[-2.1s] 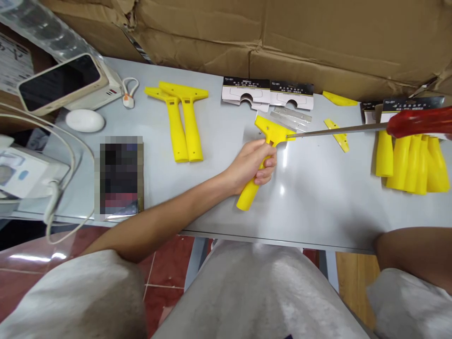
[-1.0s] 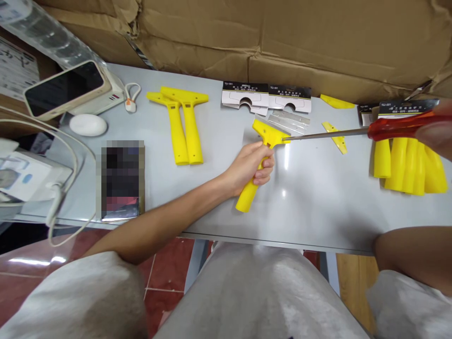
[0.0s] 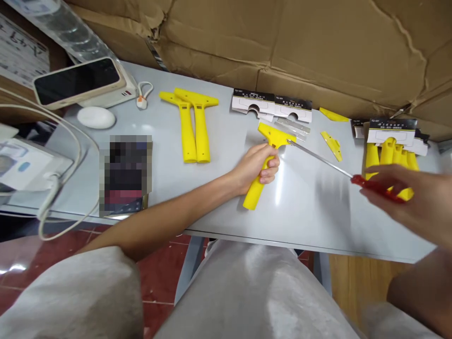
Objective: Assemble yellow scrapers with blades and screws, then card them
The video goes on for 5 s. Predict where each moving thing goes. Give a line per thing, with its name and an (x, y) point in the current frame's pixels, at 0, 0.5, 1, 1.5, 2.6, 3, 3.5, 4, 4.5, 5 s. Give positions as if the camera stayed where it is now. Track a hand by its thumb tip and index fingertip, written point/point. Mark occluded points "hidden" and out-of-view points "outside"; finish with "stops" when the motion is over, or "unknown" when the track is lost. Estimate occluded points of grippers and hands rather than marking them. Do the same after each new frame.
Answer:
red-handled screwdriver: hidden (347, 181) (335, 183) (320, 167) stops
left hand: (282, 153)/(271, 154) (283, 154)/(273, 154) (285, 154)/(274, 154) (282, 149)/(271, 151) (296, 157)/(282, 156) (291, 148)/(280, 157) (288, 155)/(279, 158) (289, 156)/(282, 159) (287, 157)/(281, 159) (288, 161)/(283, 162)

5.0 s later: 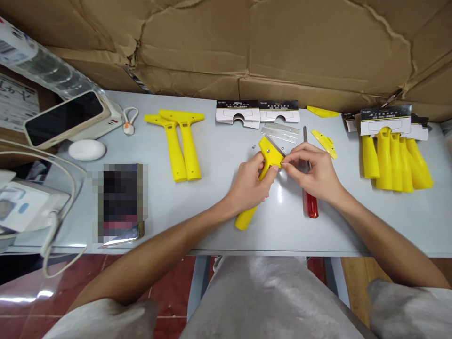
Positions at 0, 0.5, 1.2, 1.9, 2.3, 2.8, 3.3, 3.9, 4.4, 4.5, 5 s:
yellow scraper with blade: (260, 181) (259, 181) (257, 179) (257, 179) (257, 179) (257, 179) (251, 170) (243, 155) (246, 154) (246, 153) (241, 151)
left hand: (277, 167)/(273, 169) (276, 165)/(272, 168) (275, 162)/(269, 165) (275, 162)/(270, 165) (276, 162)/(269, 165) (277, 162)/(270, 164) (271, 157)/(263, 154) (261, 148)/(249, 126) (260, 150)/(245, 115) (258, 149)/(246, 119) (251, 147)/(246, 149)
right hand: (285, 166)/(282, 163) (286, 165)/(282, 160) (288, 164)/(282, 158) (288, 165)/(282, 161) (288, 166)/(282, 161) (288, 168)/(281, 163) (288, 167)/(282, 160) (292, 159)/(290, 154) (291, 158)/(289, 153) (290, 156)/(287, 152) (275, 146)/(270, 142)

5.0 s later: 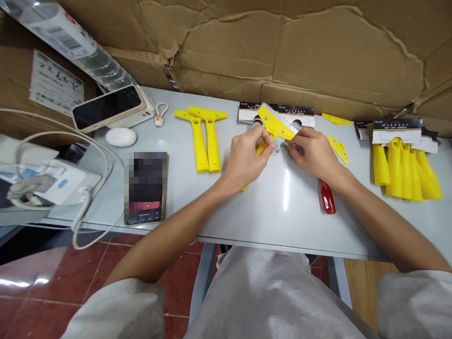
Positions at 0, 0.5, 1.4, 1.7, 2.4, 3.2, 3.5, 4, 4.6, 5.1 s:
yellow scraper with blade: (262, 148) (263, 146) (281, 170) (283, 170) (285, 174) (285, 176) (286, 176) (283, 173) stops
left hand: (272, 145)/(267, 146) (273, 144)/(273, 139) (296, 154)/(297, 142) (299, 157)/(298, 145) (304, 173)/(300, 154) (303, 174)/(298, 157) (304, 171)/(297, 155) (300, 164)/(291, 150) stops
right hand: (292, 147)/(286, 143) (290, 146)/(284, 146) (311, 165)/(308, 161) (314, 167)/(311, 164) (314, 166)/(310, 163) (314, 165)/(310, 161) (316, 161)/(313, 158) (306, 150)/(303, 148) (298, 145)/(296, 145) (299, 145)/(295, 145)

